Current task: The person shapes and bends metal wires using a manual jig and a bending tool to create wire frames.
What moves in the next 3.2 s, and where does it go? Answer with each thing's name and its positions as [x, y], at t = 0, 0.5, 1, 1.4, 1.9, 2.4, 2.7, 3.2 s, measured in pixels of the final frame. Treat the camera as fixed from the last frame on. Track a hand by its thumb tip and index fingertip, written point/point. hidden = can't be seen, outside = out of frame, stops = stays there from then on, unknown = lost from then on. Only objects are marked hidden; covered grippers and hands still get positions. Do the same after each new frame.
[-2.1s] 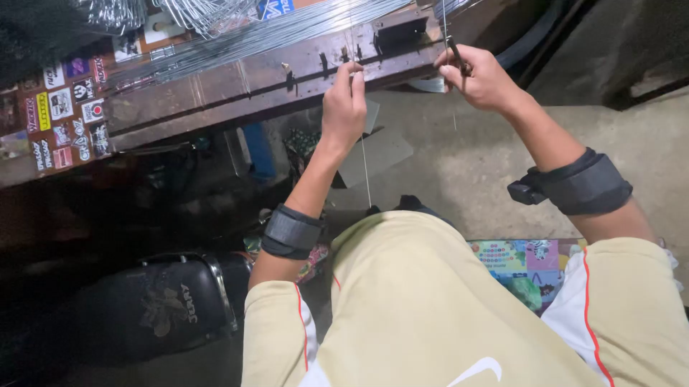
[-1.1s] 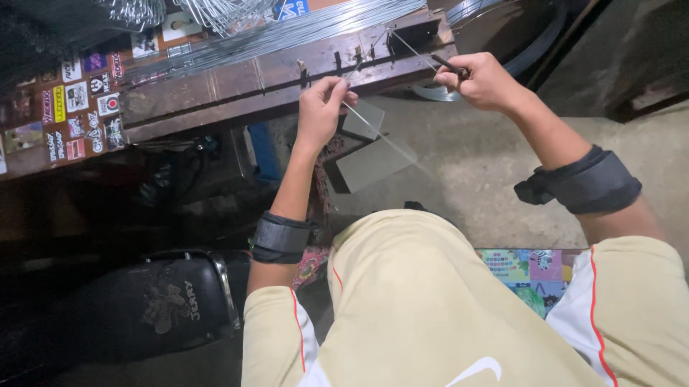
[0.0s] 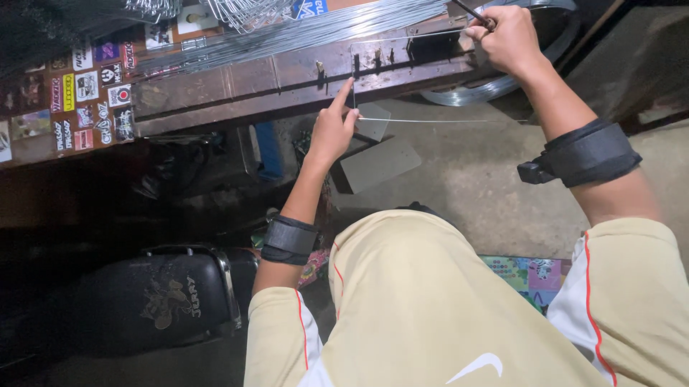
bent metal wire: [354, 84] [358, 88] [358, 89] [358, 88] [366, 88] stops
metal bending tool: [472, 13] [480, 13] [479, 15] [472, 13] [481, 16] [512, 17] [505, 21] [496, 19]
left hand: [354, 112]/[350, 76] [360, 120]/[354, 85] [353, 95]/[348, 73] [359, 86]/[353, 55] [370, 94]/[362, 59] [369, 96]/[362, 60] [370, 101]/[360, 60] [370, 103]/[363, 59]
right hand: [469, 31]/[474, 23] [470, 27]/[474, 24] [472, 31]/[473, 25] [471, 31]/[471, 30] [482, 26]/[485, 13] [521, 25]/[533, 11] [510, 25]/[548, 5] [501, 23]/outside

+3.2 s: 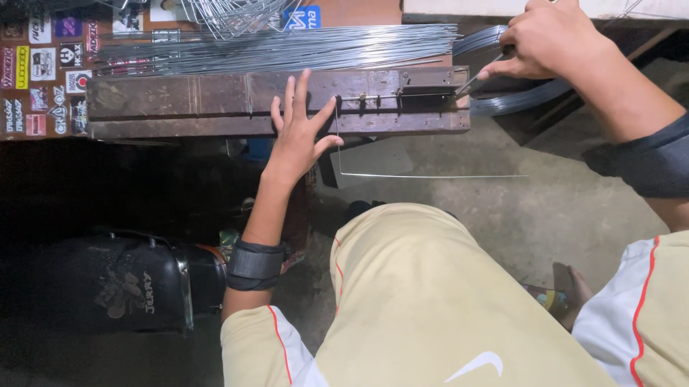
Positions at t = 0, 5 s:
left hand: [341, 146]/[336, 102] [334, 168]/[335, 100]

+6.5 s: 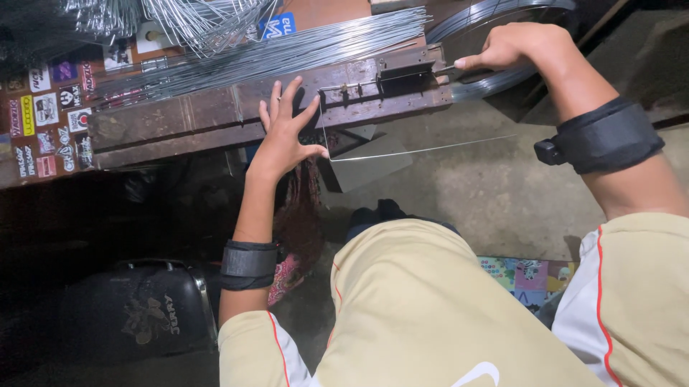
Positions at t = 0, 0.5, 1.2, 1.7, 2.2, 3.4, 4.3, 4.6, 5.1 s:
bent metal wire: [324, 126] [324, 125] [320, 124] [319, 127] [316, 120] [320, 110] [327, 126] stops
metal bending tool: [453, 67] [454, 71] [448, 82] [461, 98] [440, 136] [451, 59] [442, 62] [440, 58] [442, 54]
left hand: [327, 162]/[321, 101] [326, 160]/[321, 100] [321, 160]/[317, 103] [320, 161]/[316, 105] [320, 148]/[311, 107] [328, 156]/[316, 123] [331, 173]/[312, 109] [333, 178]/[316, 98] [333, 175]/[318, 98]
right hand: [460, 68]/[494, 68] [460, 72]/[495, 70] [453, 85]/[483, 100] [450, 112]/[474, 106] [461, 135]/[463, 128] [474, 65]/[472, 70] [453, 68]/[466, 68] [457, 63]/[465, 62] [440, 69]/[461, 57]

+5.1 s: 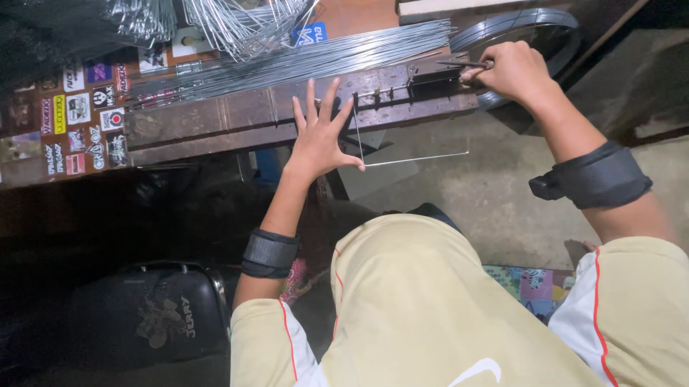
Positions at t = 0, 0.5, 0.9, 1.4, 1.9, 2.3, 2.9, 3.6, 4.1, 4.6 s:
metal bending tool: [466, 63] [479, 57] [498, 67] [489, 56] [464, 40] [461, 42] [462, 44] [467, 63] stops
right hand: [465, 77]/[484, 67] [480, 70]/[494, 58] [507, 70]/[532, 68] [490, 65]/[524, 44] [473, 53]/[480, 18] [467, 57]/[469, 28] [467, 60]/[475, 31] [472, 63]/[482, 35] [473, 63]/[491, 37] [475, 65]/[491, 37]

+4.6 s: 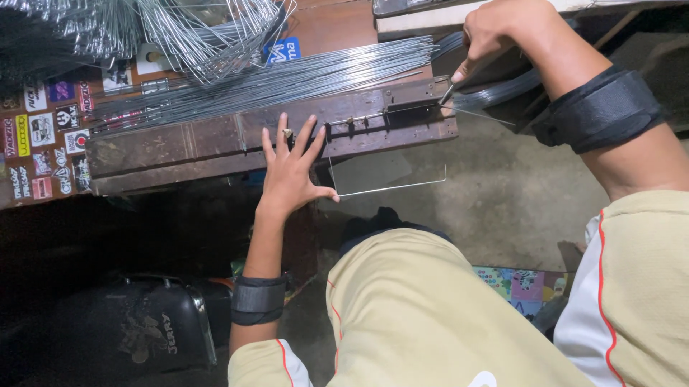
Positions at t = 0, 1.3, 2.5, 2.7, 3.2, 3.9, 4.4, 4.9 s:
metal bending tool: [453, 85] [457, 90] [459, 93] [459, 91] [463, 94] [460, 96] stops
right hand: [460, 84]/[478, 52] [466, 91]/[496, 79] [466, 93]/[502, 90] [465, 91]/[500, 85] [468, 95]/[507, 93] [468, 99]/[504, 106] [469, 102]/[504, 112] [467, 105]/[497, 122]

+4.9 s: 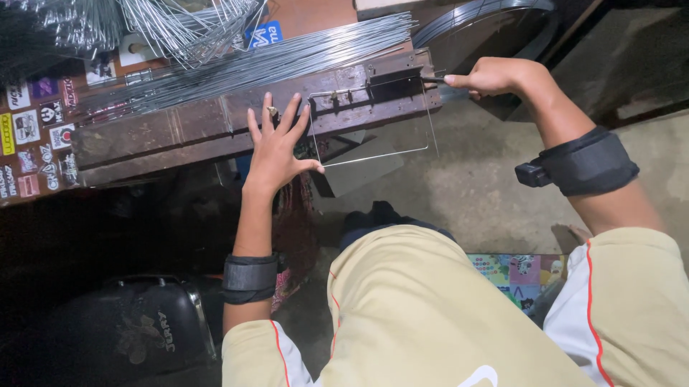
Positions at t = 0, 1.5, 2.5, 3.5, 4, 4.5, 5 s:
bent metal wire: [315, 132] [312, 132] [357, 140] [379, 146] [387, 140] [389, 120] [393, 133]
metal bending tool: [439, 80] [436, 79] [427, 102] [442, 63] [449, 55] [442, 51] [435, 44]
left hand: [323, 175]/[307, 108] [318, 174]/[304, 107] [303, 166]/[297, 128] [317, 150]/[322, 145] [350, 159]/[346, 137] [346, 142]/[338, 127] [345, 112]/[335, 88]
right hand: [448, 83]/[478, 101] [444, 80]/[476, 87] [419, 127]/[419, 130] [419, 81]/[422, 87] [420, 70]/[418, 69] [419, 61]/[417, 63] [418, 53]/[419, 56]

